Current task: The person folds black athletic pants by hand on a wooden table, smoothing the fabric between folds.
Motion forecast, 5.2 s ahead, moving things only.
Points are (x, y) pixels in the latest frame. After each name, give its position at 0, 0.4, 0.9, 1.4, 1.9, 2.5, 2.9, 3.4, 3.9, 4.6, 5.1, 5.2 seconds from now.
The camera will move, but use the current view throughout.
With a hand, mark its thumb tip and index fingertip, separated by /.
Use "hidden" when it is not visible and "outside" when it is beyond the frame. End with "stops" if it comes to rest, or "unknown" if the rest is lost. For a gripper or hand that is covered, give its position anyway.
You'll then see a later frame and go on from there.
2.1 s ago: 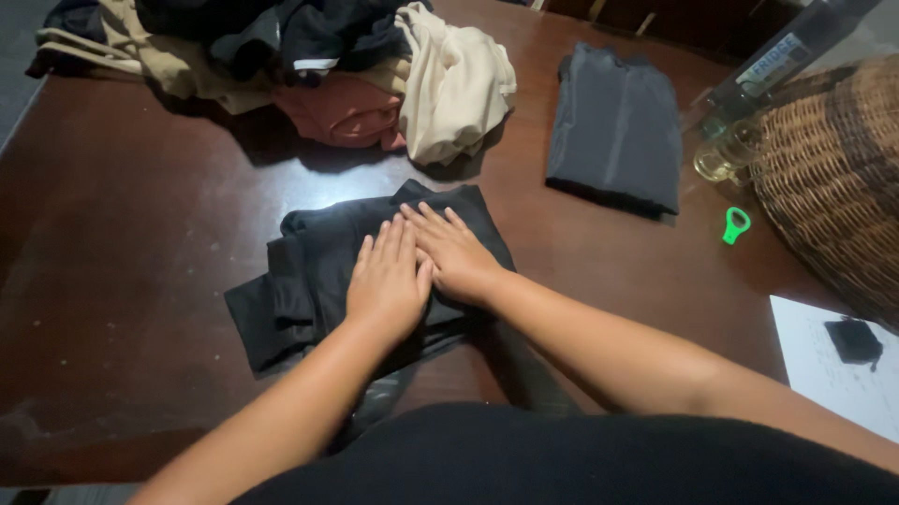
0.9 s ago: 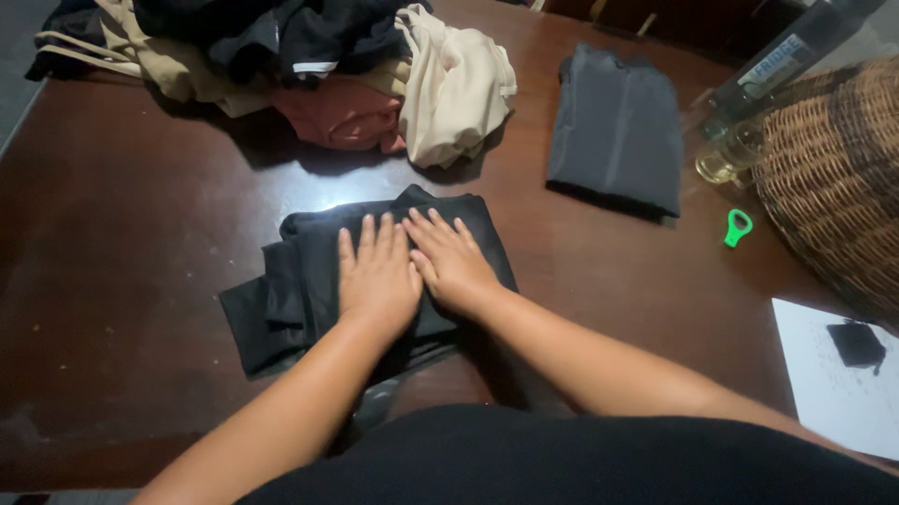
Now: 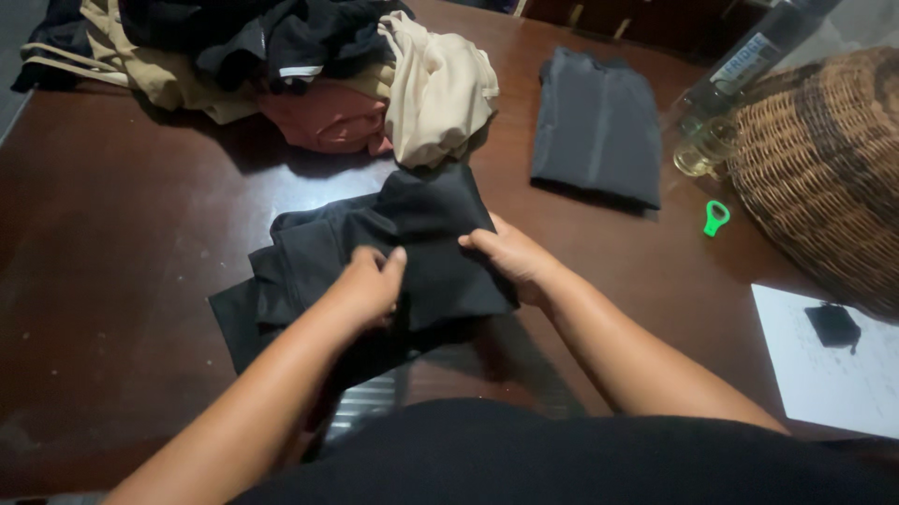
black zippered athletic garment: (377, 274) (443, 208) (469, 259) (440, 269) (417, 267) stops
left hand: (409, 255)/(388, 268) (394, 148)/(462, 155) (359, 232)/(411, 234) (339, 291)/(317, 274) (391, 256)/(391, 209) (384, 271)/(384, 226) (384, 272)/(383, 225) (383, 272)/(383, 226) (382, 273)/(381, 226) stops
right hand: (464, 240)/(454, 223) (474, 221)/(476, 183) (416, 326)/(398, 296) (403, 338)/(377, 303) (467, 263)/(464, 232) (528, 228)/(514, 223) (518, 224)/(522, 248) (533, 236)/(535, 235) (521, 242)/(524, 233) (450, 265)/(451, 225) (400, 276)/(391, 261) (394, 284)/(389, 264)

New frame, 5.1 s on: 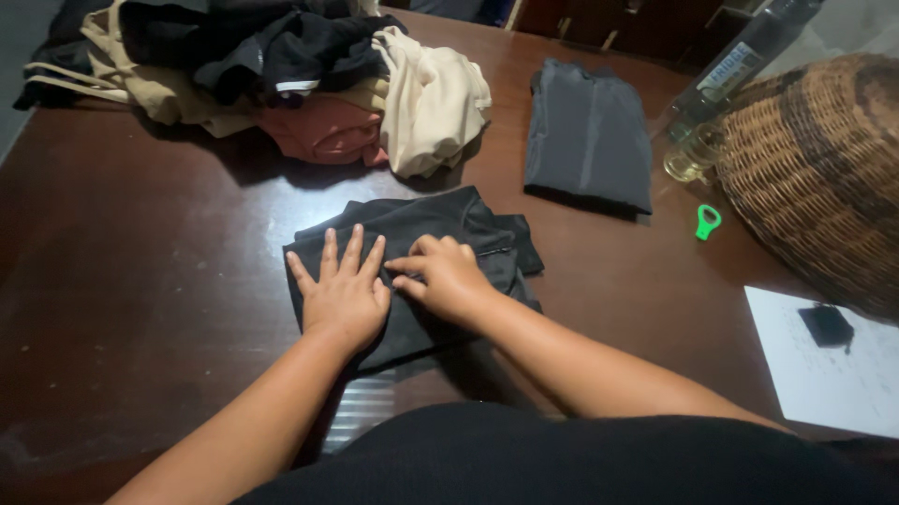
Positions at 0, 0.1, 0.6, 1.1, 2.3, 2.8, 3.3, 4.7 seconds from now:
right hand: (398, 283)/(389, 268) (392, 290)/(388, 271) (390, 287)/(398, 280) (395, 289)/(409, 289) (392, 295)/(395, 283) (389, 291)/(397, 277) (390, 293)/(397, 280) (383, 288)/(394, 286)

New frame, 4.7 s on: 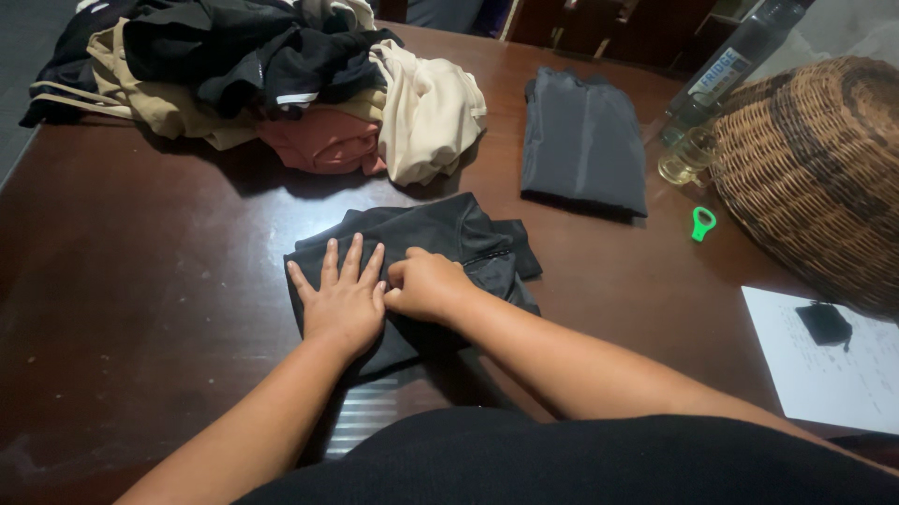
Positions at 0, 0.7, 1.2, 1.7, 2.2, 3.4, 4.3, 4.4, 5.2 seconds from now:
left hand: (381, 285)/(378, 246) (364, 288)/(351, 242) (363, 302)/(333, 255) (388, 315)/(384, 274) (387, 315)/(381, 274) (390, 298)/(384, 293) (380, 289)/(386, 287) (380, 288)/(383, 286) (422, 291)/(412, 274)
right hand: (384, 293)/(395, 291) (434, 291)/(424, 260) (447, 277)/(444, 254) (398, 294)/(394, 276) (398, 289)/(402, 277) (401, 297)/(413, 294) (403, 291)/(415, 291) (404, 293)/(417, 292) (434, 283)/(438, 266)

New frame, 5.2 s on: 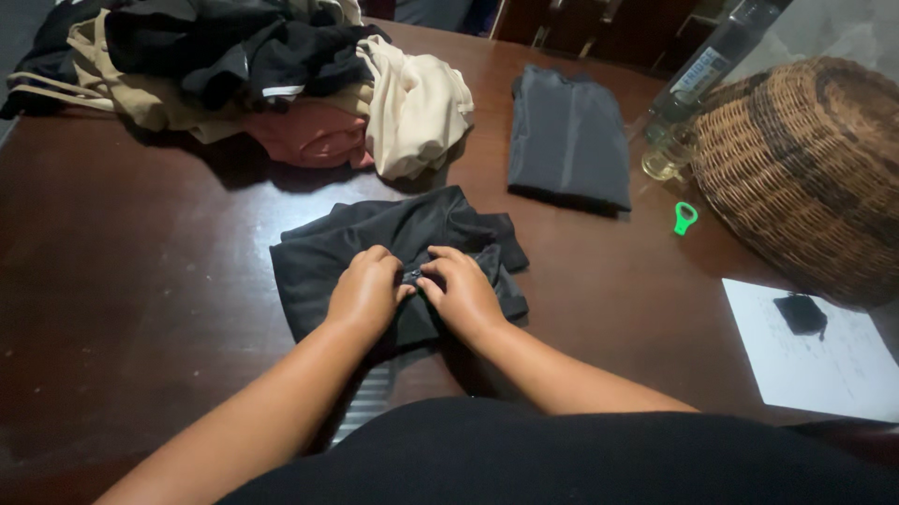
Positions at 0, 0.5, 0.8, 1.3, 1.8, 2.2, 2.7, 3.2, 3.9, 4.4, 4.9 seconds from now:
left hand: (409, 289)/(399, 272) (410, 288)/(403, 278) (414, 283)/(404, 282) (403, 281)/(402, 277) (401, 282)/(401, 278) (397, 283)/(402, 272) (397, 289)/(404, 271) (401, 281)/(404, 285) (404, 283)/(402, 289) (404, 284)/(407, 261) (345, 267)/(320, 231)
right hand: (421, 282)/(425, 265) (416, 281)/(424, 280) (449, 269)/(451, 269) (405, 297)/(423, 290) (408, 292)/(427, 281) (408, 283)/(426, 276) (406, 286)/(421, 275) (415, 274)/(424, 274) (454, 264)/(455, 270) (423, 281)/(420, 239) (446, 252)/(460, 217)

